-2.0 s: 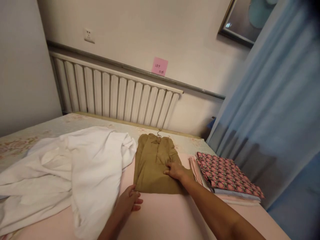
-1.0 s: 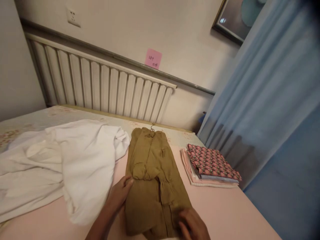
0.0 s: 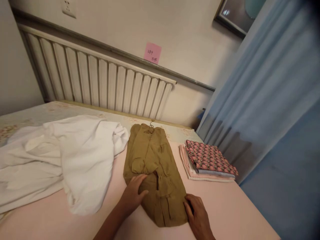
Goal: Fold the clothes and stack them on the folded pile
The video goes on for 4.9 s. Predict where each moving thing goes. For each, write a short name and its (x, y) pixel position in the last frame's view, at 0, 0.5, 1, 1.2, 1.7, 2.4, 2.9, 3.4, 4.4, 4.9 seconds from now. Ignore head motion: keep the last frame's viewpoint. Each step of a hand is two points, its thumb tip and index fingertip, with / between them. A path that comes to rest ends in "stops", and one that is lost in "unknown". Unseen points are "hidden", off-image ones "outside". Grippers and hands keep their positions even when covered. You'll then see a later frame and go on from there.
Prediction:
left hand: (144, 190)/(147, 176) (141, 192)/(145, 190) (123, 181)/(122, 185) (127, 186)/(126, 186) (128, 197)/(128, 185) (131, 193)/(130, 194) (131, 184)/(130, 181) (132, 195)/(131, 196) (127, 191)/(129, 189) (128, 193)/(128, 193)

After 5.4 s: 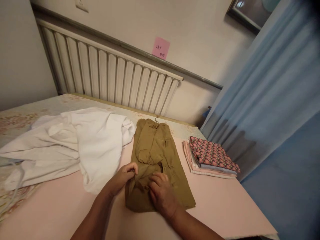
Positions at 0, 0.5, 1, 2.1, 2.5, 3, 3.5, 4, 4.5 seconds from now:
left hand: (135, 175)/(135, 174) (135, 177)/(136, 176) (136, 180)/(139, 178) (141, 180)/(145, 171) (143, 180)/(146, 171) (141, 178)/(145, 170) (139, 175)/(143, 170) stops
right hand: (151, 187)/(148, 188) (143, 207)/(141, 210) (134, 201)/(129, 197) (152, 219)/(146, 207) (177, 189)/(174, 180) (179, 190)/(176, 181) (179, 190)/(176, 181) (179, 190)/(176, 181) (182, 178)/(180, 173)

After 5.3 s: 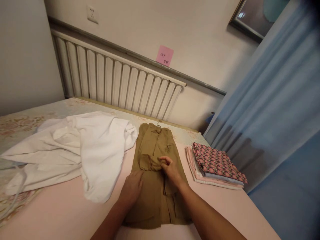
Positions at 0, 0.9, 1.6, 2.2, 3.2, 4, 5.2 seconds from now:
left hand: (140, 180)/(144, 172) (143, 175)/(144, 173) (145, 177)/(144, 175) (144, 177)/(144, 175) (147, 177)/(146, 176) stops
right hand: (162, 165)/(159, 159) (171, 189)/(168, 192) (174, 181)/(172, 185) (176, 174)/(173, 173) (174, 182)/(169, 181) (160, 188)/(153, 183) (173, 193)/(171, 194)

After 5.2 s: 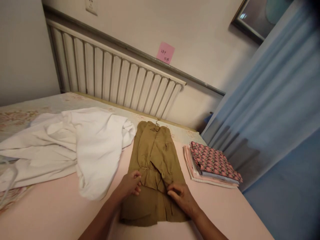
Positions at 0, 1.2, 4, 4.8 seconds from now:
left hand: (143, 176)/(142, 176) (136, 168)/(135, 167) (133, 168)/(133, 168) (123, 183)/(124, 180)
right hand: (170, 191)/(168, 192) (154, 182)/(153, 169) (154, 181)/(153, 169) (157, 190)/(155, 175)

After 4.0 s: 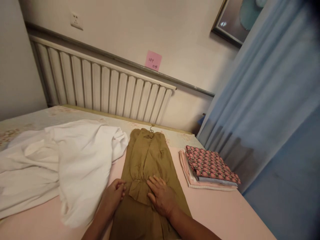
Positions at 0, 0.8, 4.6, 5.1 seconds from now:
left hand: (125, 183)/(125, 183) (113, 202)/(115, 199) (97, 229)/(102, 230) (97, 227)/(102, 229)
right hand: (148, 195)/(147, 181) (151, 206)/(149, 188) unknown

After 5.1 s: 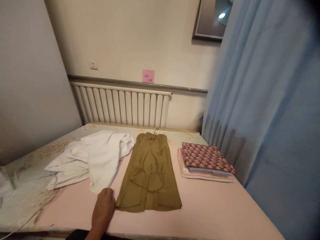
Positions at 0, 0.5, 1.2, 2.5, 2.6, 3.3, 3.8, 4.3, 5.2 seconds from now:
olive green blouse: (150, 169) (150, 169) (151, 168) (151, 170) (152, 174) (156, 194) (154, 178) (155, 174) (154, 175)
left hand: (110, 196)/(113, 198) (110, 196)/(113, 198) (112, 195)/(114, 195) (127, 197)/(125, 198) (127, 207)/(125, 208) unknown

